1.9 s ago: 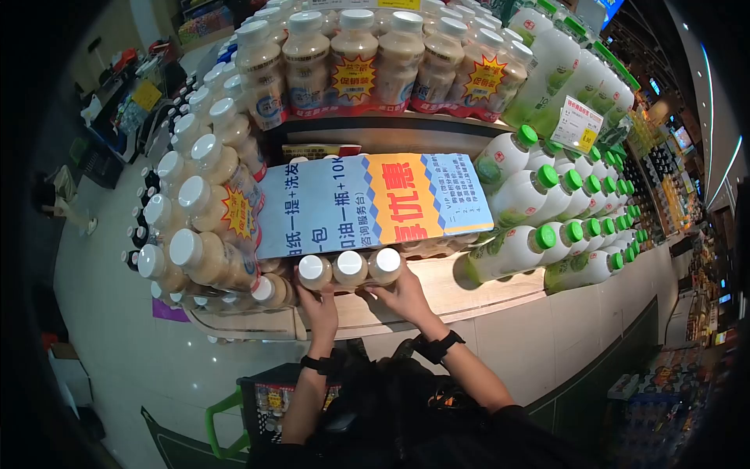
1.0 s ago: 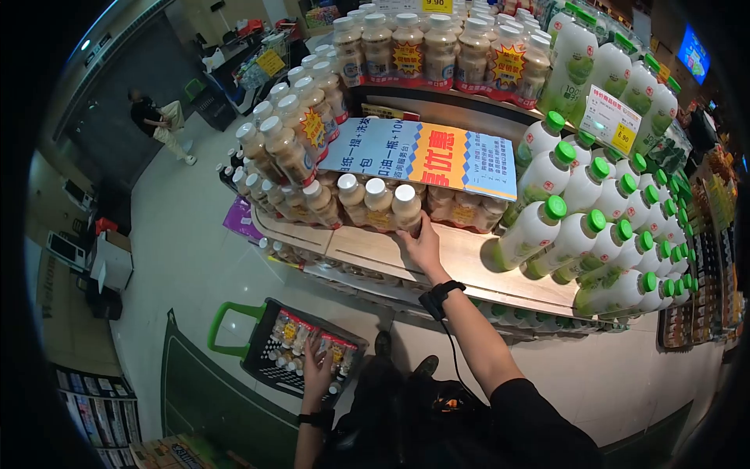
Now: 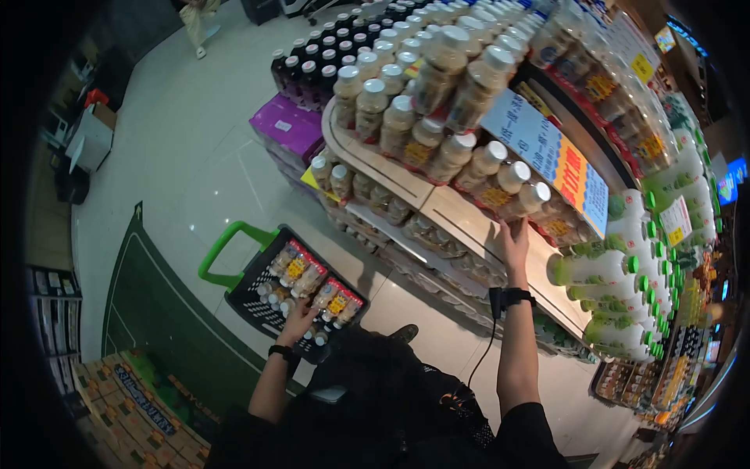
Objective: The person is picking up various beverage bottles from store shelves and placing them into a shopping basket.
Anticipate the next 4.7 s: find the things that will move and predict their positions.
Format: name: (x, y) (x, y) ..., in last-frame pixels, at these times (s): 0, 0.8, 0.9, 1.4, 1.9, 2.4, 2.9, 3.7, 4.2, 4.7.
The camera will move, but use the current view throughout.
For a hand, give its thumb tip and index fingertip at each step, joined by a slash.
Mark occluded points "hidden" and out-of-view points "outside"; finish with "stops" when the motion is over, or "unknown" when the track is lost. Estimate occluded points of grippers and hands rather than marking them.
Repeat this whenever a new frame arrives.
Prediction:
three-pack of beige drink bottles: (298, 269) (299, 270) (297, 265) (303, 271) (295, 271) (372, 270) (546, 286) (561, 242) (566, 227) (556, 231)
left hand: (316, 306)/(308, 294) (286, 253)/(278, 265) (274, 244)/(285, 250) (274, 260)/(282, 260) (265, 270)/(266, 270) (324, 211)/(340, 206) (566, 257)/(564, 230) (571, 244)/(573, 218) (579, 224)/(580, 206) (562, 228)/(550, 215)
right hand: (503, 218)/(520, 201) (463, 333)/(469, 328) (462, 332)/(469, 325) (453, 318)/(459, 312) (432, 303)/(436, 293) (426, 273)/(436, 217) (595, 301)/(599, 267) (588, 262)/(588, 244) (589, 249)/(580, 241) (583, 265)/(580, 266)

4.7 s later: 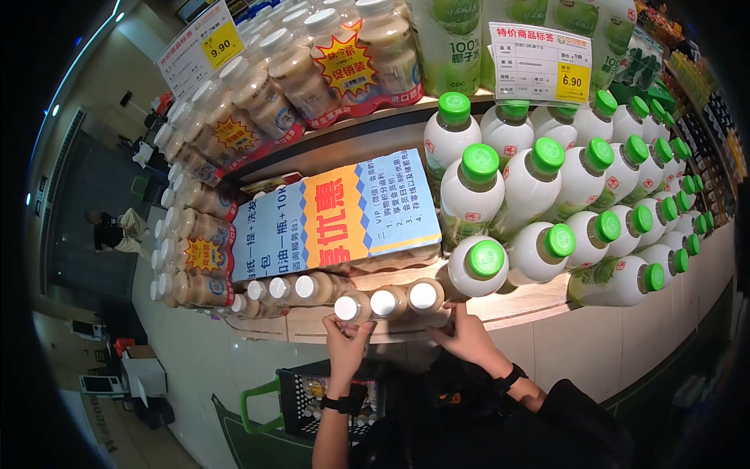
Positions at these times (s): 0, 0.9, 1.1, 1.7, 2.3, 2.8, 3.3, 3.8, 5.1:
three-pack of beige drink bottles: (389, 305) (398, 286) (407, 301) stops
three-pack of beige drink bottles: (369, 399) (369, 399) (369, 399) (369, 399) (369, 399) (370, 400) (372, 396) (365, 398) (360, 414)
left hand: (366, 320)/(349, 315) (379, 309)/(356, 311) (381, 320)/(363, 319) (317, 408)/(317, 410) (321, 434)/(330, 435) (348, 407)/(342, 406) (350, 404)/(346, 398) (355, 411)/(345, 402) outside/(297, 438)
right hand: (431, 329)/(445, 318) (410, 328)/(423, 311) (412, 329)/(422, 316) (368, 379)/(372, 366) (348, 428)/(348, 422) (372, 415)/(373, 408) (360, 420)/(361, 413) (353, 412)/(356, 404) (314, 450)/(331, 406)

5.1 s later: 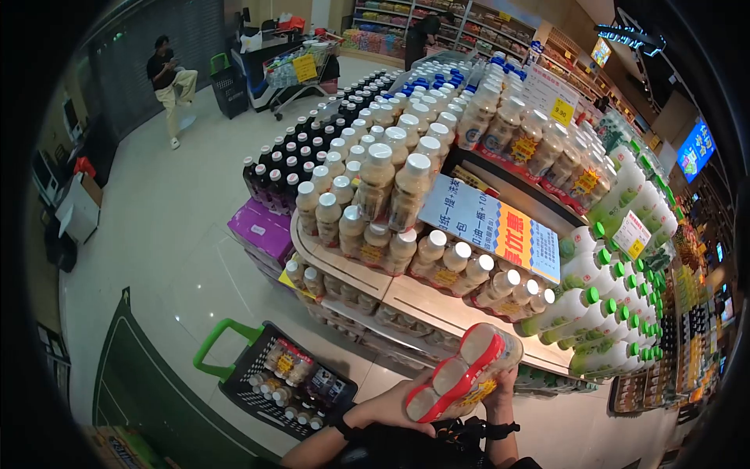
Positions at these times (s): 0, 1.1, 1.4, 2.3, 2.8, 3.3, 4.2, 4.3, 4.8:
three-pack of beige drink bottles: (464, 373) (479, 288) (439, 331) (480, 267) (529, 167) (497, 153) (493, 155) stops
left hand: (435, 432)/(447, 370) (442, 311)/(440, 293) (396, 285)/(429, 286) (419, 262)/(441, 242) (500, 168)/(488, 162) (483, 175)/(453, 152) (487, 182)/(454, 153) (486, 183)/(454, 153) (478, 188)/(451, 163)
right hand: (505, 370)/(503, 337) (499, 304)/(524, 263) (478, 312)/(485, 267) (501, 296)/(523, 265) (545, 179)/(564, 154) (516, 159)/(531, 137) (511, 166)/(518, 169) (513, 166)/(519, 170) (501, 187)/(514, 174)

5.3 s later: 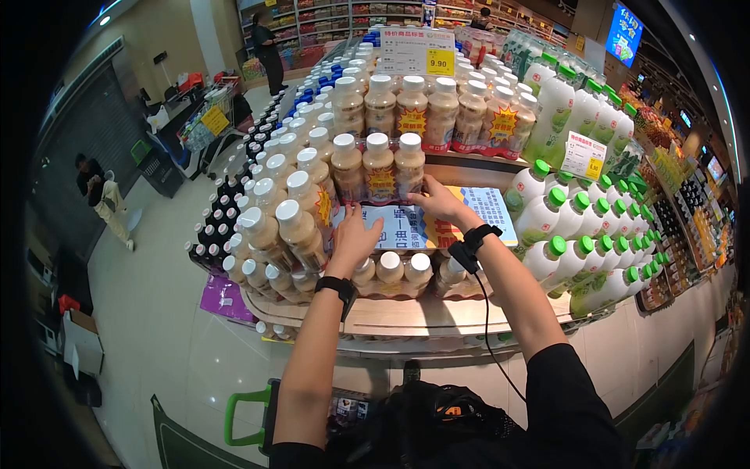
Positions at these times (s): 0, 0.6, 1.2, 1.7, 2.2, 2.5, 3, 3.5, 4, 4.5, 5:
three-pack of beige drink bottles: hidden (302, 440) (302, 440) (304, 432) (305, 446) (300, 456) (336, 413) (466, 304) (481, 164) (474, 165) (474, 166)
left hand: (380, 217)/(352, 198) (305, 431)/(316, 421) (315, 447)/(315, 453) (310, 430)/(313, 434) (308, 454)/(310, 457) outside (320, 427)/(315, 406) (442, 322)/(436, 282) (462, 191)/(447, 169) (457, 202)/(426, 176) (442, 201)/(428, 189)
right hand: (408, 193)/(416, 176) (486, 337)/(464, 299) (347, 410)/(350, 392) (394, 399)/(394, 391) (371, 405)/(368, 396) (327, 426)/(318, 403) (371, 422)/(357, 389) (485, 320)/(506, 264) (504, 181)/(525, 154) (487, 175)/(506, 155) (486, 167)/(501, 153)

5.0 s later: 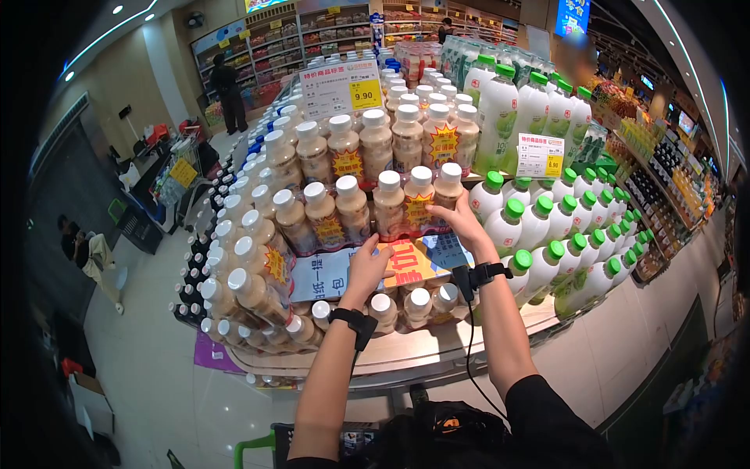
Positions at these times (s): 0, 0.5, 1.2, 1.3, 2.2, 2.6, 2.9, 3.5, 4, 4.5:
three-pack of beige drink bottles: (323, 452) (323, 452) (323, 452) (323, 452) (323, 452) (323, 452) (323, 452) (321, 448) (311, 446) outside
left hand: (390, 246)/(376, 233) (391, 250)/(373, 233) (393, 246)/(380, 232) (395, 246)/(379, 231) (363, 400)/(365, 382) outside outside (318, 458)/(329, 453) (306, 453)/(310, 451) outside
right hand: (428, 203)/(446, 181) (415, 213)/(448, 188) (415, 226)/(444, 196) (417, 226)/(445, 194) (425, 363)/(426, 314) (371, 457)/(352, 432) (375, 464)/(367, 441) (400, 450)/(398, 432) (426, 450)/(420, 434) (420, 454)/(415, 435)

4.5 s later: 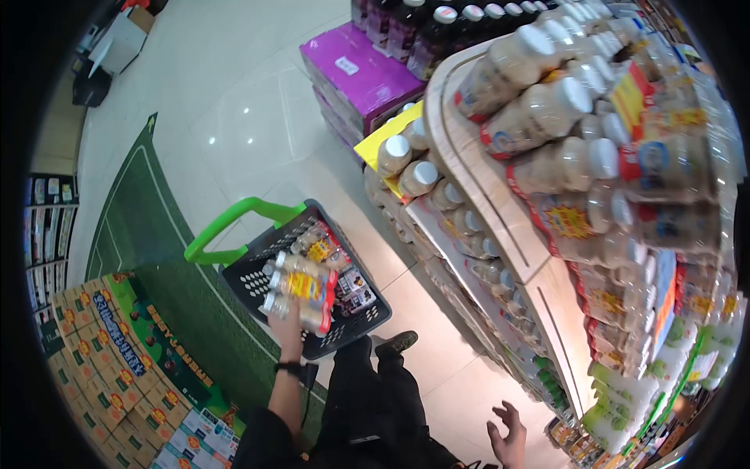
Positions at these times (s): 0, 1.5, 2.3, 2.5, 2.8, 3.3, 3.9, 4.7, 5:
three-pack of beige drink bottles: (301, 291) (729, 273) (727, 239) (730, 236) (728, 226) (729, 226) (708, 249) (708, 249) hidden
left hand: (295, 298)/(279, 290) (720, 281)/(732, 220) (711, 291)/(734, 219) unknown

